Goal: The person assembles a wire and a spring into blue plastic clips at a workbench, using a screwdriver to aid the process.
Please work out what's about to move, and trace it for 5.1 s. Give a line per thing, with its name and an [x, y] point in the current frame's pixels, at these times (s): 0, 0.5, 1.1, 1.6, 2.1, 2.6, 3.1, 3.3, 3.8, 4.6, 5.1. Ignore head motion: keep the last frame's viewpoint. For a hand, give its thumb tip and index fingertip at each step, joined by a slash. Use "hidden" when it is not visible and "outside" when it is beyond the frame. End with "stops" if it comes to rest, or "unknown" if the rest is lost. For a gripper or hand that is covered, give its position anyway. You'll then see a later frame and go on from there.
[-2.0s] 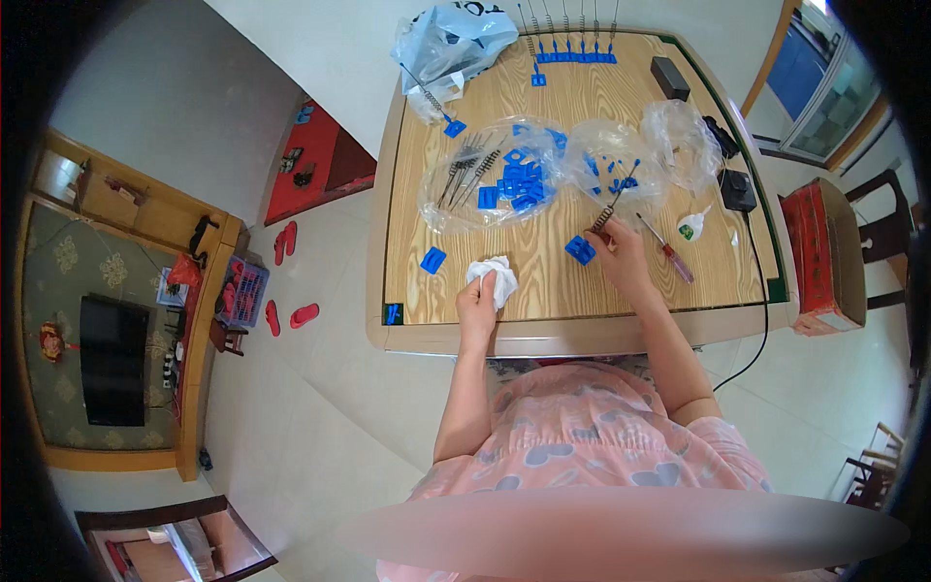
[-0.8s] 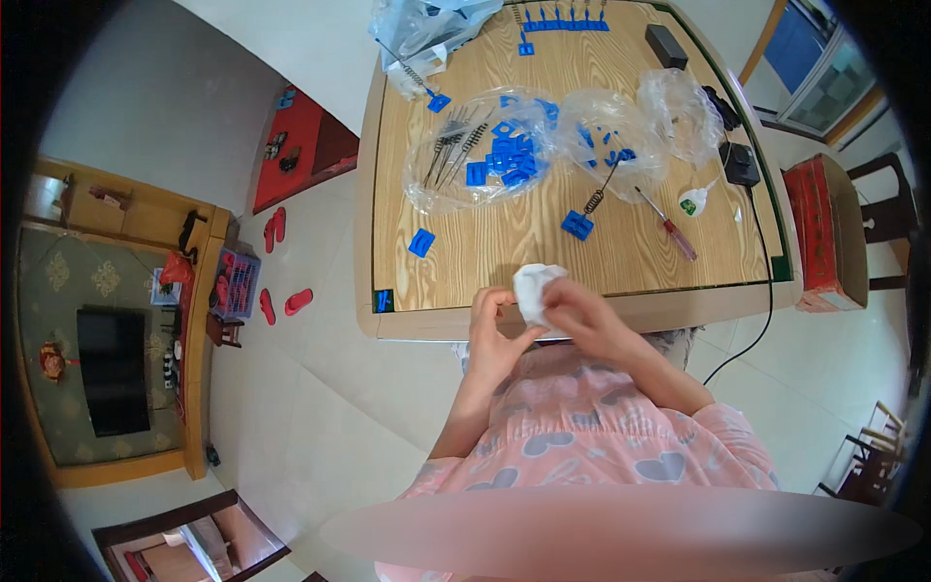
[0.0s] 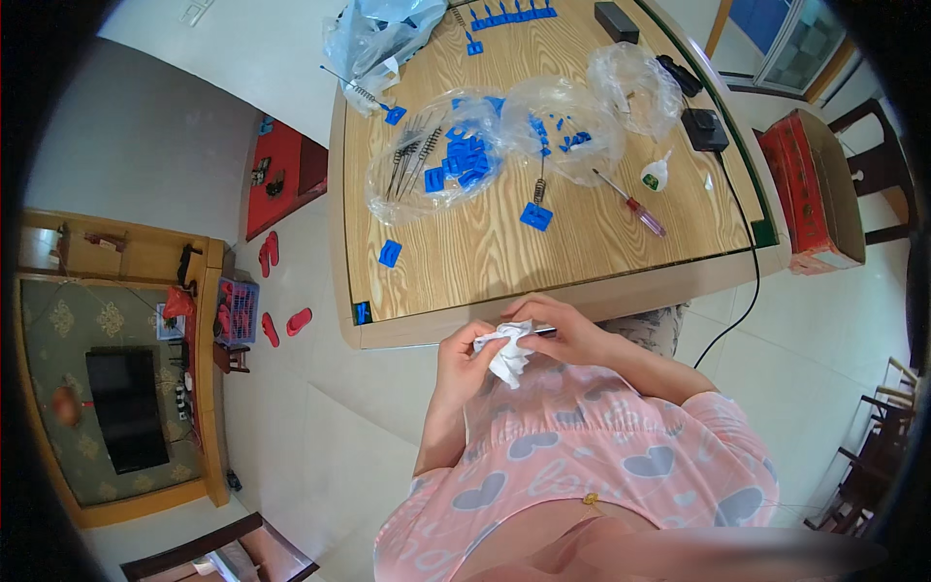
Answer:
crumpled white tissue: [508, 352] [545, 360] [574, 335] [558, 350] [542, 364] [535, 363] [528, 381] [529, 383] [523, 388] [550, 330] [537, 325]
left hand: [506, 339]/[500, 341] [529, 342]/[523, 349] [536, 351]/[513, 317] [548, 376]/[541, 331] [532, 367]/[530, 328] [528, 368]/[533, 333] [541, 381]/[552, 338] [542, 386]/[549, 340] [535, 391]/[539, 356] [438, 318]/[442, 300] [459, 318]/[468, 309]
right hand: [525, 341]/[519, 317] [554, 338]/[552, 336] [573, 320]/[569, 314] [544, 399]/[548, 377] [547, 384]/[546, 367] [545, 375]/[539, 363] [541, 391]/[527, 385] [541, 397]/[526, 384] [538, 409]/[538, 388] [557, 333]/[555, 329] [540, 307]/[543, 298]

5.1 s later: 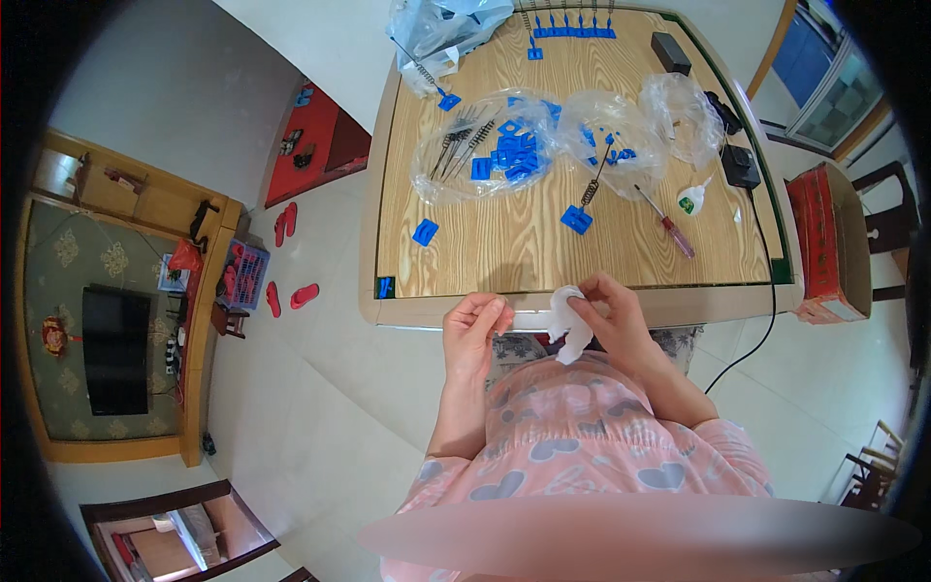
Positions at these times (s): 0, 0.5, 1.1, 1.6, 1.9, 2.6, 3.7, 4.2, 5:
crumpled white tissue: [569, 320] [560, 303] [527, 296] [558, 298] [543, 342] [548, 333] [552, 340] [532, 321] [560, 288]
left hand: [493, 301]/[503, 295] [535, 316]/[530, 283] [531, 305]/[539, 282] [554, 320]/[550, 289] [532, 312]/[529, 317] [536, 330]/[525, 327] [528, 336]/[518, 344] [474, 322]/[472, 310] [462, 304]/[446, 262]
right hand: [575, 303]/[578, 295] [562, 298]/[563, 287] [542, 295]/[538, 285] [561, 281]/[564, 271] [554, 323]/[551, 314] [563, 330]/[559, 318] [570, 323]/[567, 311] [584, 316]/[577, 307] [575, 298]/[568, 276]

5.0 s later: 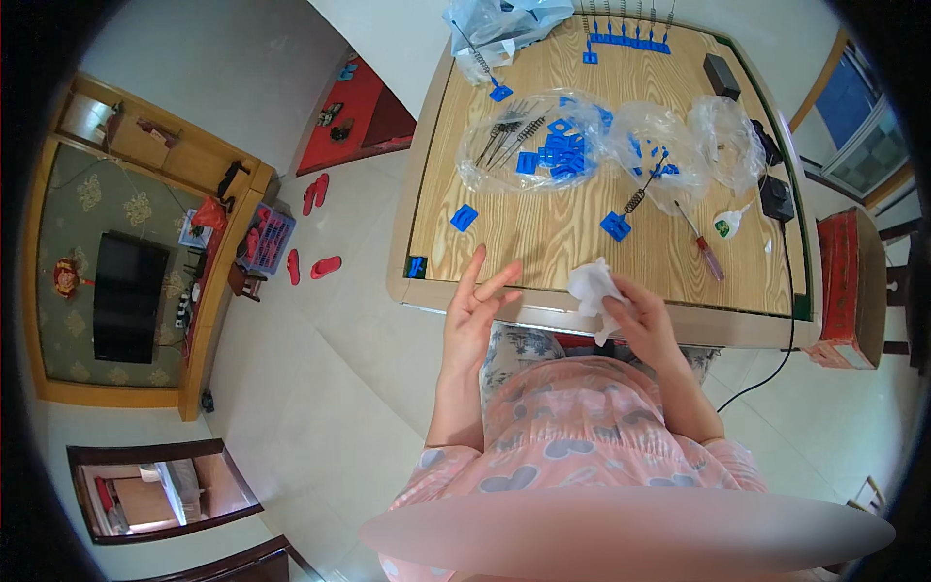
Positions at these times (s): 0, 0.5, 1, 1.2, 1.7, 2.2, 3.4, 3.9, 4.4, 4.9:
crumpled white tissue: [594, 291] [564, 277] [571, 291] [604, 298] [570, 301] [557, 331] [570, 353] [546, 352] [544, 344] [552, 322]
left hand: [495, 294]/[484, 250] [554, 341]/[544, 266] [496, 287]/[515, 259] [482, 282]/[532, 267] [562, 322]/[537, 294] [565, 327]/[535, 309] [480, 319]/[580, 265] [510, 296]/[580, 259] [514, 293]/[563, 253] [500, 286]/[533, 262]
right hand: [606, 303]/[602, 281] [566, 307]/[559, 274] [602, 297]/[599, 282] [604, 293]/[602, 279] [575, 302]/[570, 287] [564, 350]/[554, 332] [570, 343]/[562, 327] [521, 332]/[510, 312] [532, 317]/[524, 301] [557, 305]/[554, 285]

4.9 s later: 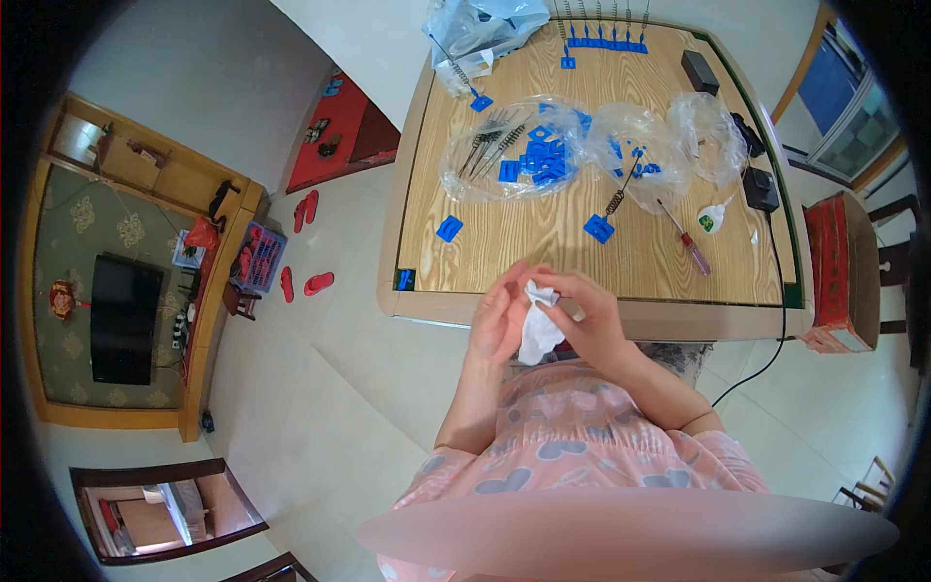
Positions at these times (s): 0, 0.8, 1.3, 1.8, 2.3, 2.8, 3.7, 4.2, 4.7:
crumpled white tissue: [538, 326] [504, 266] [512, 263] [526, 289] [500, 276] stops
left hand: [487, 292]/[518, 268] [512, 285]/[501, 270] [529, 285]/[510, 251] [506, 292]/[505, 272] [557, 298]/[548, 276] [595, 274]/[592, 231] [594, 241]/[585, 215] [596, 245]/[575, 197] [595, 246]/[569, 197]
right hand: [543, 308]/[539, 289] [548, 277]/[540, 260] [551, 266]/[535, 253] [544, 288]/[537, 274] [541, 316]/[532, 308] [627, 265]/[624, 256] [607, 229]/[614, 207] [600, 210]/[606, 199] [594, 206]/[603, 199]

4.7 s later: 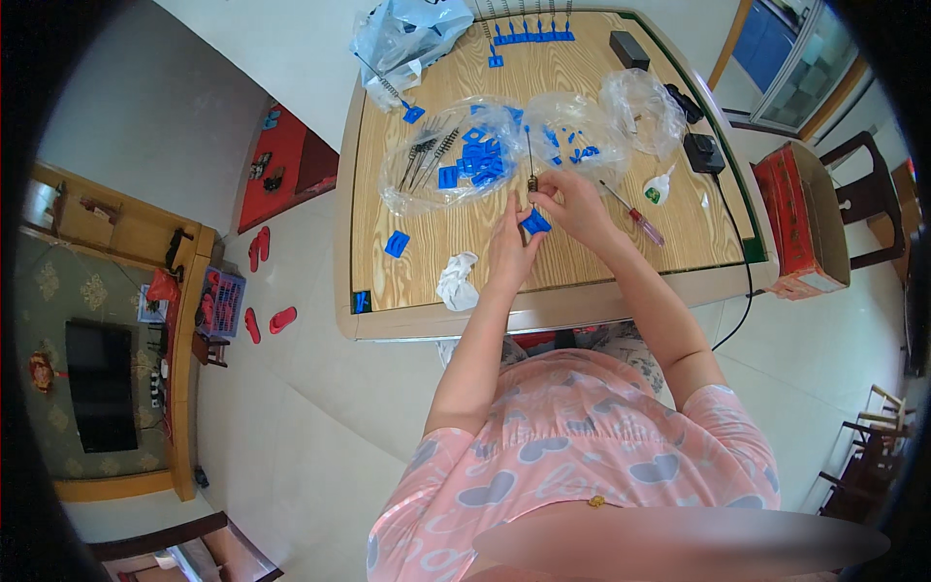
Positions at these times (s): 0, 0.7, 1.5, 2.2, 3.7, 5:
blue clip with spring and wire: [535, 220] [535, 219] [513, 233] [510, 227] [501, 245] [504, 255]
left hand: [544, 237]/[510, 193] [535, 229]/[518, 201] [511, 246]/[511, 235] [498, 244]/[501, 247] [498, 245]/[494, 236] [497, 249]/[498, 245]
right hand: [534, 197]/[543, 188] [548, 240]/[554, 214] [524, 248]/[528, 225] [525, 239]/[508, 211] [512, 263]/[500, 236] [518, 275]/[505, 243]

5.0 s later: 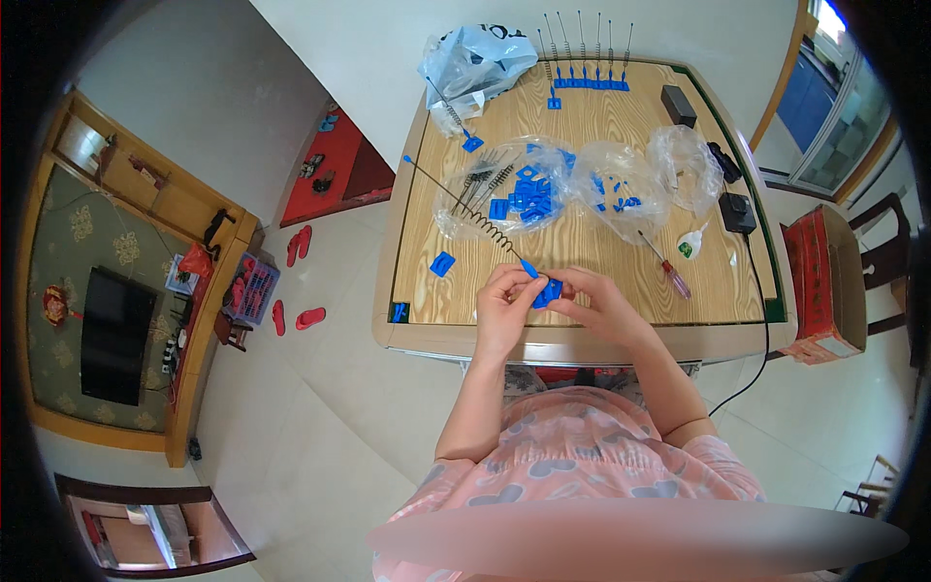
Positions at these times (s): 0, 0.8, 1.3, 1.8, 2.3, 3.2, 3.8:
blue clip with spring and wire: [544, 288] [549, 288] [549, 287] [548, 293] [551, 291] [556, 271] [552, 279]
right hand: [553, 308]/[546, 277] [558, 308]/[552, 280] [558, 308]/[553, 279] [558, 313]/[553, 284] [560, 309]/[554, 281] [560, 289]/[559, 264] [560, 296]/[559, 267]

